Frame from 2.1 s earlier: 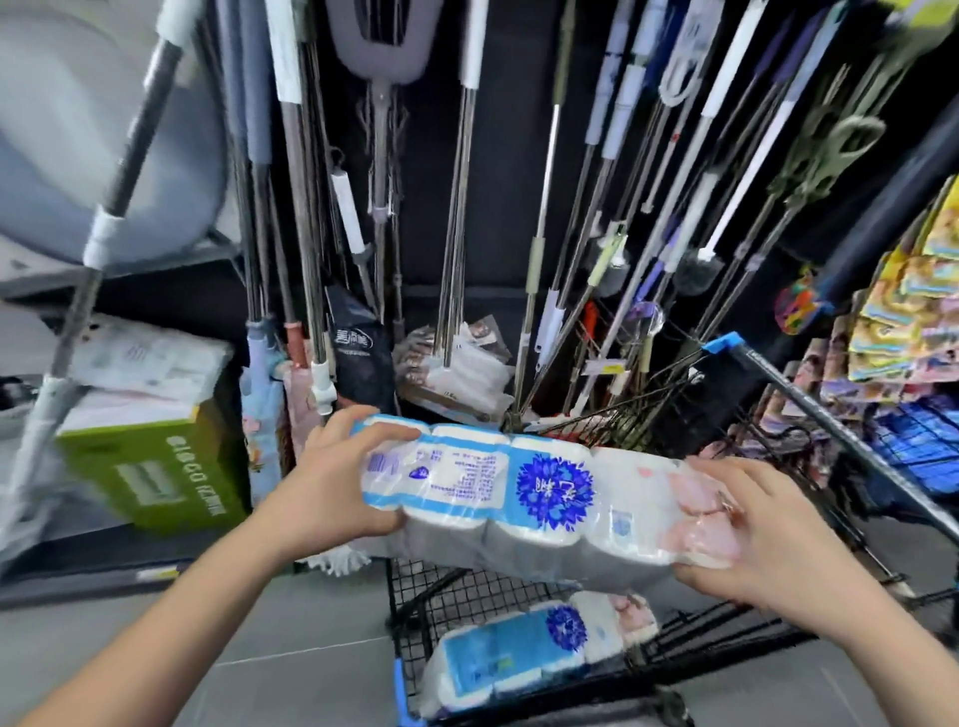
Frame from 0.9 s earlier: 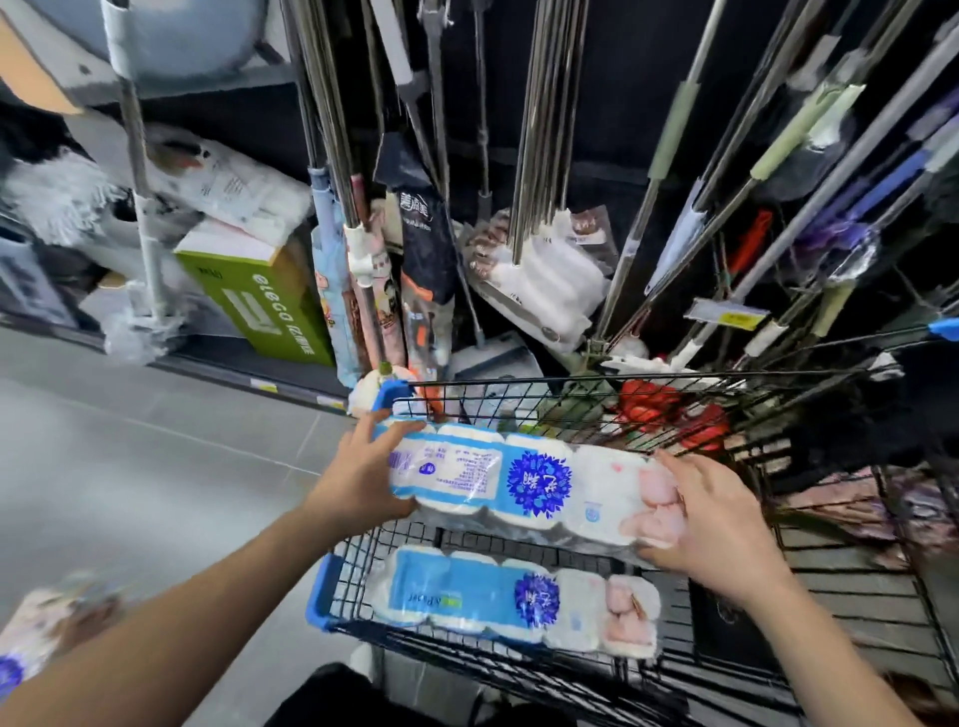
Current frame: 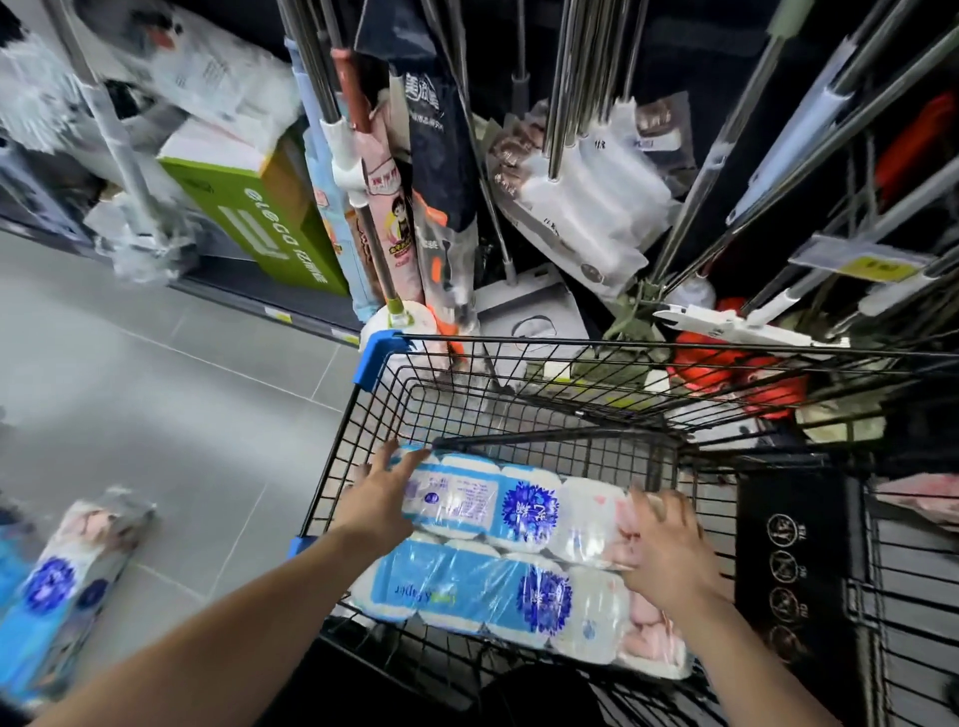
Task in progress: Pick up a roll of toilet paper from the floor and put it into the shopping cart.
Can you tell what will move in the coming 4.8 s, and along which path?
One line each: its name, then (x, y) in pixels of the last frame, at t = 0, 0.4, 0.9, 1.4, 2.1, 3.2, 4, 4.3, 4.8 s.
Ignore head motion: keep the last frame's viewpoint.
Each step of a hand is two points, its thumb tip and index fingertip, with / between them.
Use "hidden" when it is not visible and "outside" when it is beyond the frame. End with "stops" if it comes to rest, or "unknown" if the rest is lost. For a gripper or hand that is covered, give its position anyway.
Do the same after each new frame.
left hand: (405, 521)/(430, 443) (422, 551)/(431, 452) (416, 486)/(418, 399) (395, 379)/(356, 280) unknown
right hand: (616, 569)/(634, 471) (603, 569)/(632, 481) (592, 522)/(627, 457) (516, 363)/(546, 286) unknown

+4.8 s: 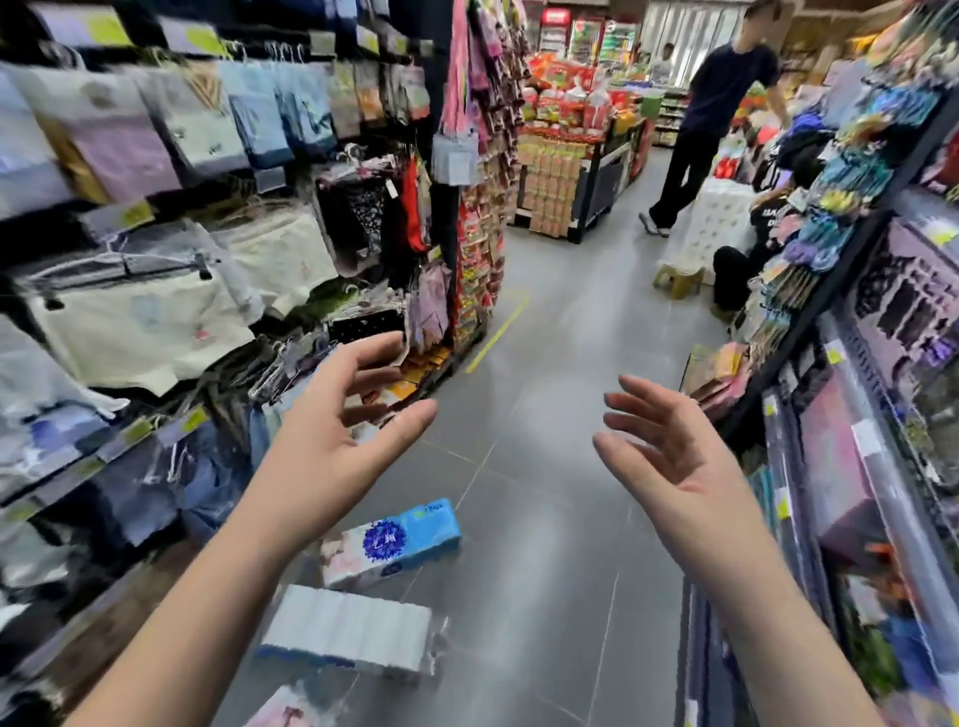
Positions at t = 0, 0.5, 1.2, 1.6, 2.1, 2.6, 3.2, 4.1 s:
left hand: (437, 405)/(407, 340) (473, 313)/(439, 277) (388, 283)/(359, 261) (399, 287)/(365, 280) (370, 386)/(348, 384) (364, 513)/(342, 515) (352, 539)/(320, 551) (353, 529)/(326, 540)
right hand: (606, 441)/(618, 384) (602, 301)/(595, 276) (485, 269)/(478, 254) (470, 270)/(460, 263) (435, 370)/(434, 361) (431, 475)/(437, 468) (431, 506)/(447, 496) (428, 503)/(443, 492)

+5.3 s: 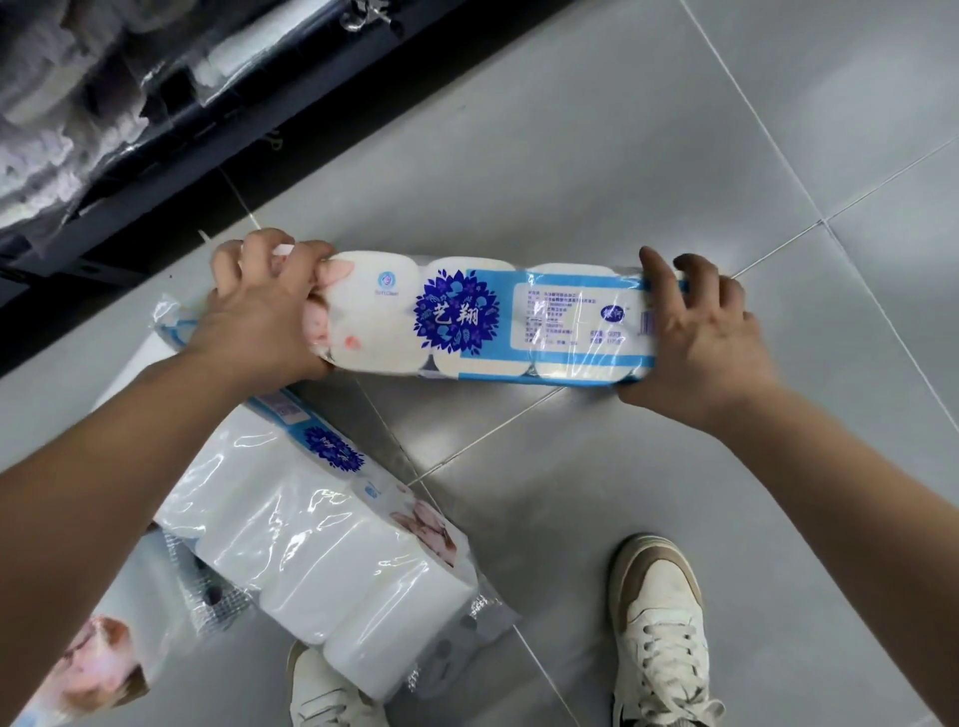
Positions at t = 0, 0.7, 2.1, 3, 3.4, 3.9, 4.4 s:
blue and white toilet paper pack: (477, 318) (450, 257) hidden hidden hidden hidden hidden
left hand: (342, 364)/(331, 253) (126, 415)/(49, 102) unknown
right hand: (607, 387)/(648, 251) (822, 410)/(906, 96) unknown

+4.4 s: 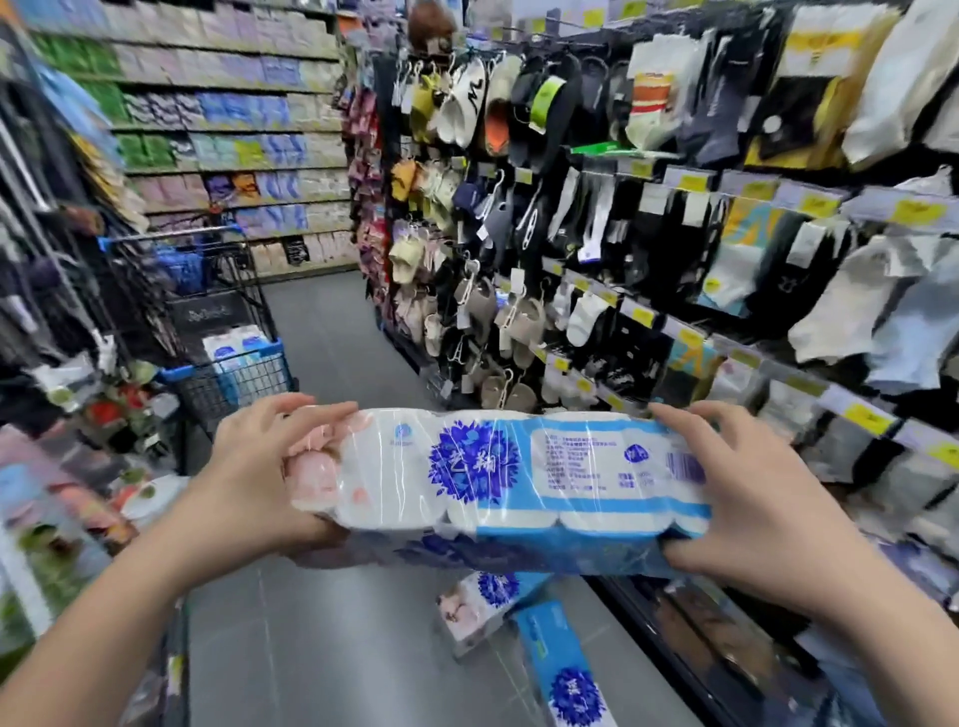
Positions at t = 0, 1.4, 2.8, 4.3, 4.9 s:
blue and white toilet paper pack: (494, 484) (303, 274) (311, 221) (182, 250) (170, 282)
left hand: (334, 538)/(361, 416) (232, 310)/(231, 263) (276, 241)/(254, 209) (193, 268)/(141, 255) (189, 293)/(147, 293)
right hand: (669, 558)/(654, 414) (377, 286)/(366, 251) (354, 228)/(341, 212) (205, 248)/(167, 238) (186, 281)/(143, 277)

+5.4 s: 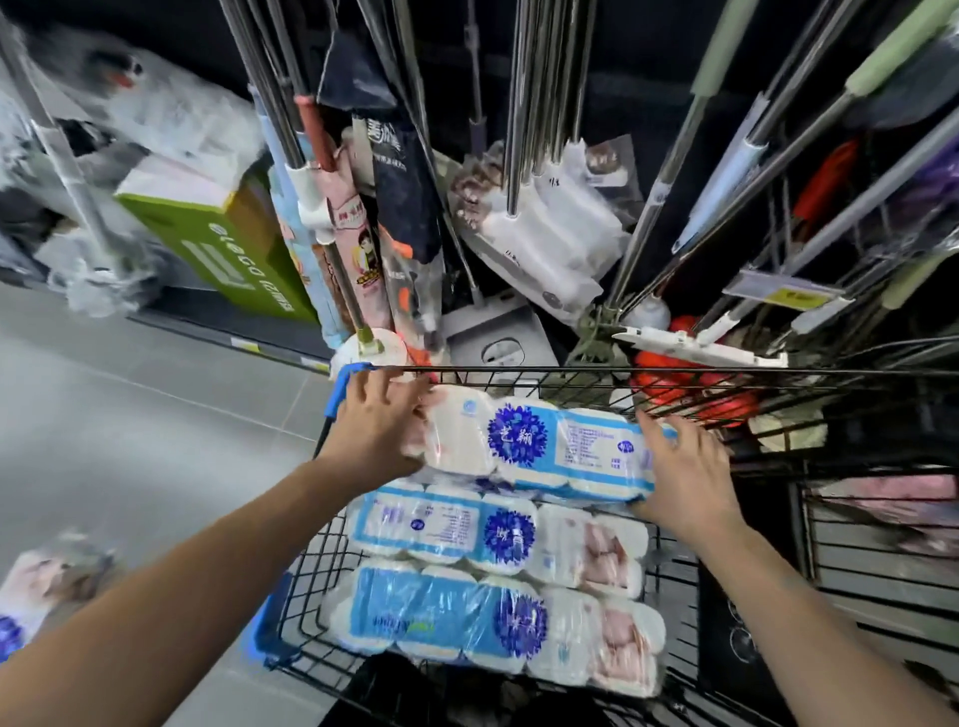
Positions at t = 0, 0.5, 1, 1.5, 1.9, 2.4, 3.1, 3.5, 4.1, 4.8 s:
blue and white toilet paper pack: (527, 444) (519, 450) (512, 453) (514, 458) (514, 458) (514, 458) (514, 458) hidden hidden hidden
left hand: (420, 470)/(424, 378) (430, 481)/(431, 395) (431, 480)/(430, 399) (412, 469)/(406, 424) (411, 422)/(402, 368) (178, 229)/(183, 74) unknown
right hand: (619, 514)/(645, 414) (606, 507)/(621, 425) (596, 505)/(609, 428) (598, 519)/(613, 465) (581, 431)/(596, 363) (394, 251)/(403, 58) unknown

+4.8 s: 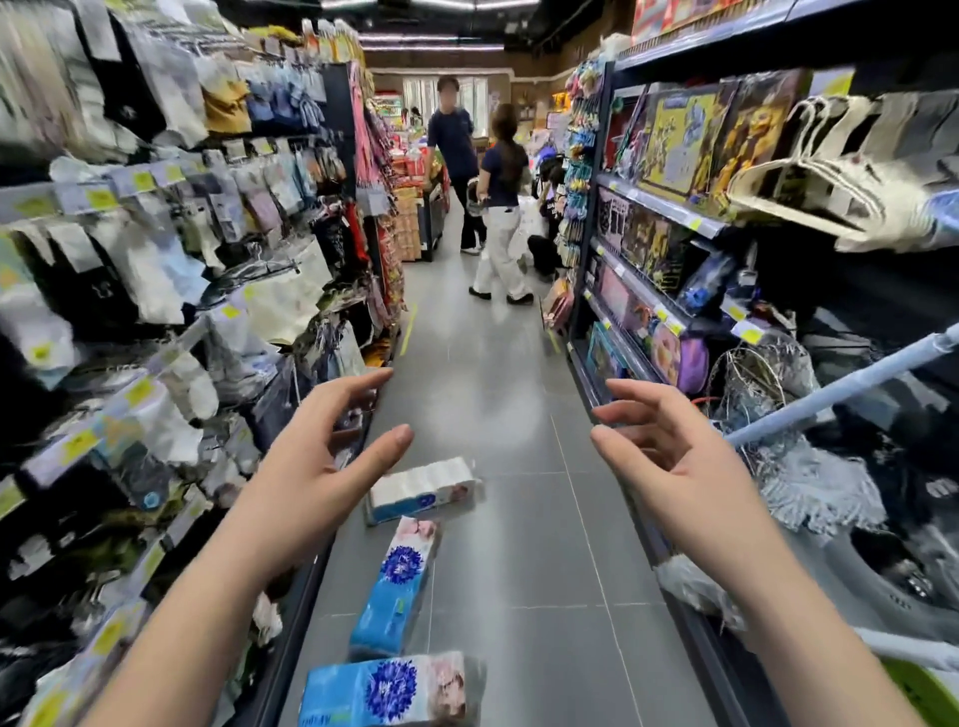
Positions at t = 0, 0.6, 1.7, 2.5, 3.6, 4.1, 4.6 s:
left hand: (406, 424)/(392, 367) (524, 288)/(510, 264) (536, 196)/(526, 188) (442, 179)/(429, 174) (349, 214)/(340, 213) (405, 225)/(408, 231) (430, 330)/(440, 343)
right hand: (600, 434)/(607, 388) (614, 306)/(617, 283) (569, 195)/(569, 185) (470, 177)/(465, 170) (330, 208)/(320, 209) (368, 234)/(365, 233) (390, 346)/(387, 354)

